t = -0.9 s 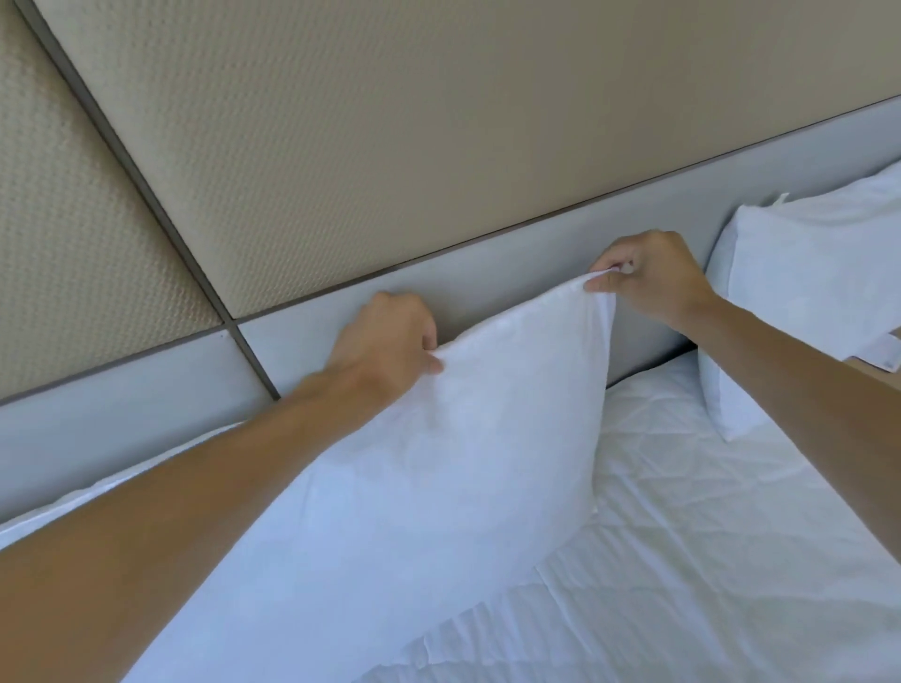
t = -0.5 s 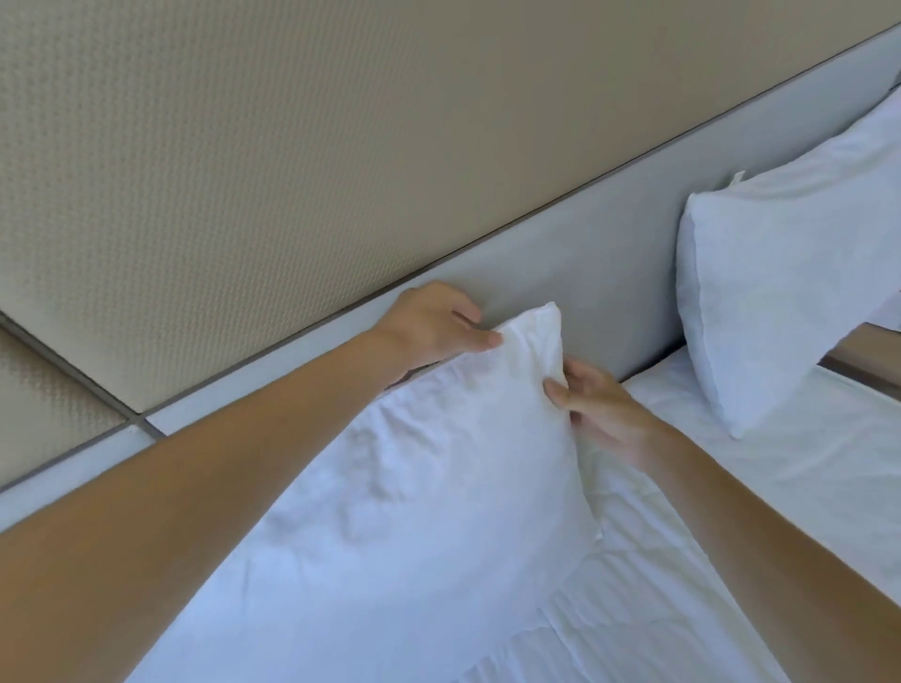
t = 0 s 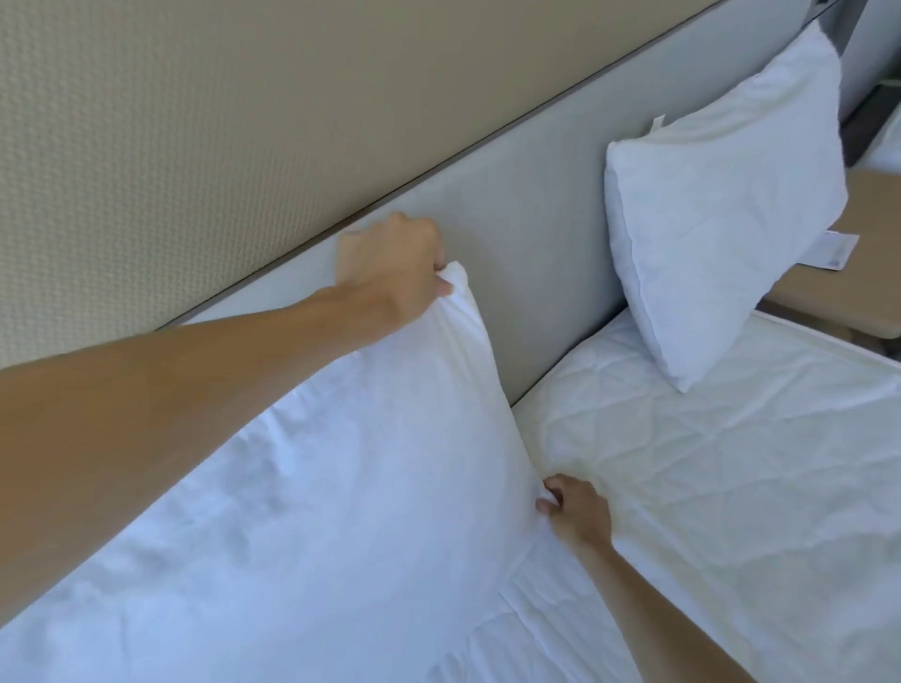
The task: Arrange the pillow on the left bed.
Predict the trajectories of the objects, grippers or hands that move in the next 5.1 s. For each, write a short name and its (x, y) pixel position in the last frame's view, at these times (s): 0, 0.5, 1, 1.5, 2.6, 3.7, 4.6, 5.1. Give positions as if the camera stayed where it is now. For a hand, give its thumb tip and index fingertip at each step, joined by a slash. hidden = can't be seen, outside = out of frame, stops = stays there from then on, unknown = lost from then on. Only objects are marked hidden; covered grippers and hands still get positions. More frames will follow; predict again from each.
white pillow: (239, 542) (252, 546) outside (181, 671) (263, 619) (371, 446) stops
left hand: (445, 276)/(414, 278) (454, 262)/(409, 273) (258, 577)/(285, 598) outside outside (159, 611)/(187, 614) (649, 127)/(631, 152) (637, 169)/(623, 167)
right hand: (542, 506)/(547, 509) (550, 498)/(560, 508) (393, 491)/(411, 526) outside/(286, 660) (326, 642)/(360, 607) (435, 455)/(469, 441) (658, 390)/(685, 405) (672, 399)/(680, 409)

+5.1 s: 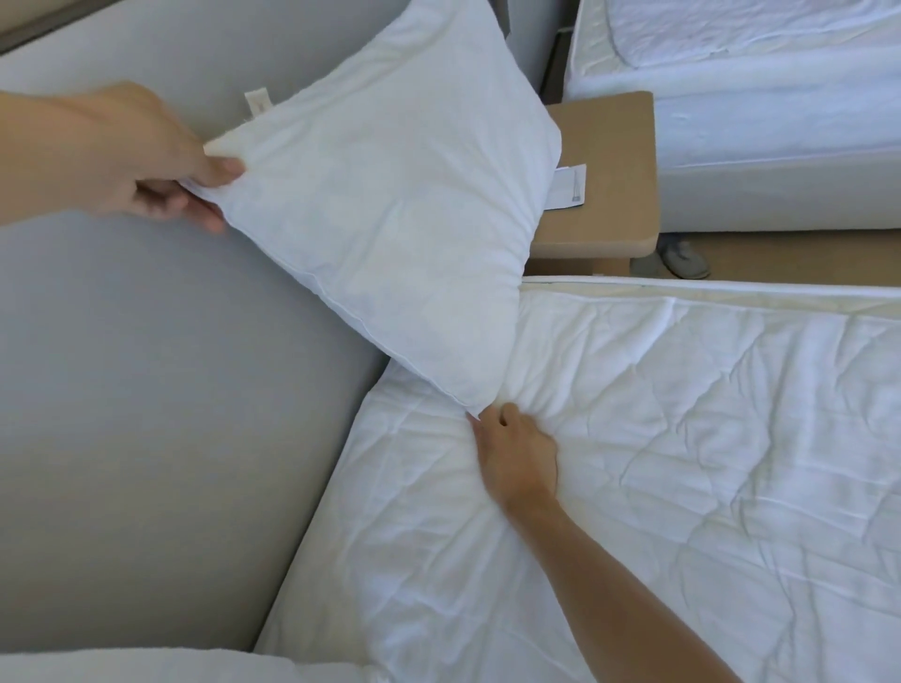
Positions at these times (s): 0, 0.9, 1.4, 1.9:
white pillow with tag: (408, 190) (262, 337) (53, 435) outside
left hand: (243, 176)/(222, 180) outside outside outside
right hand: (482, 427)/(494, 436) (462, 603)/(471, 614) (420, 594)/(433, 576) outside

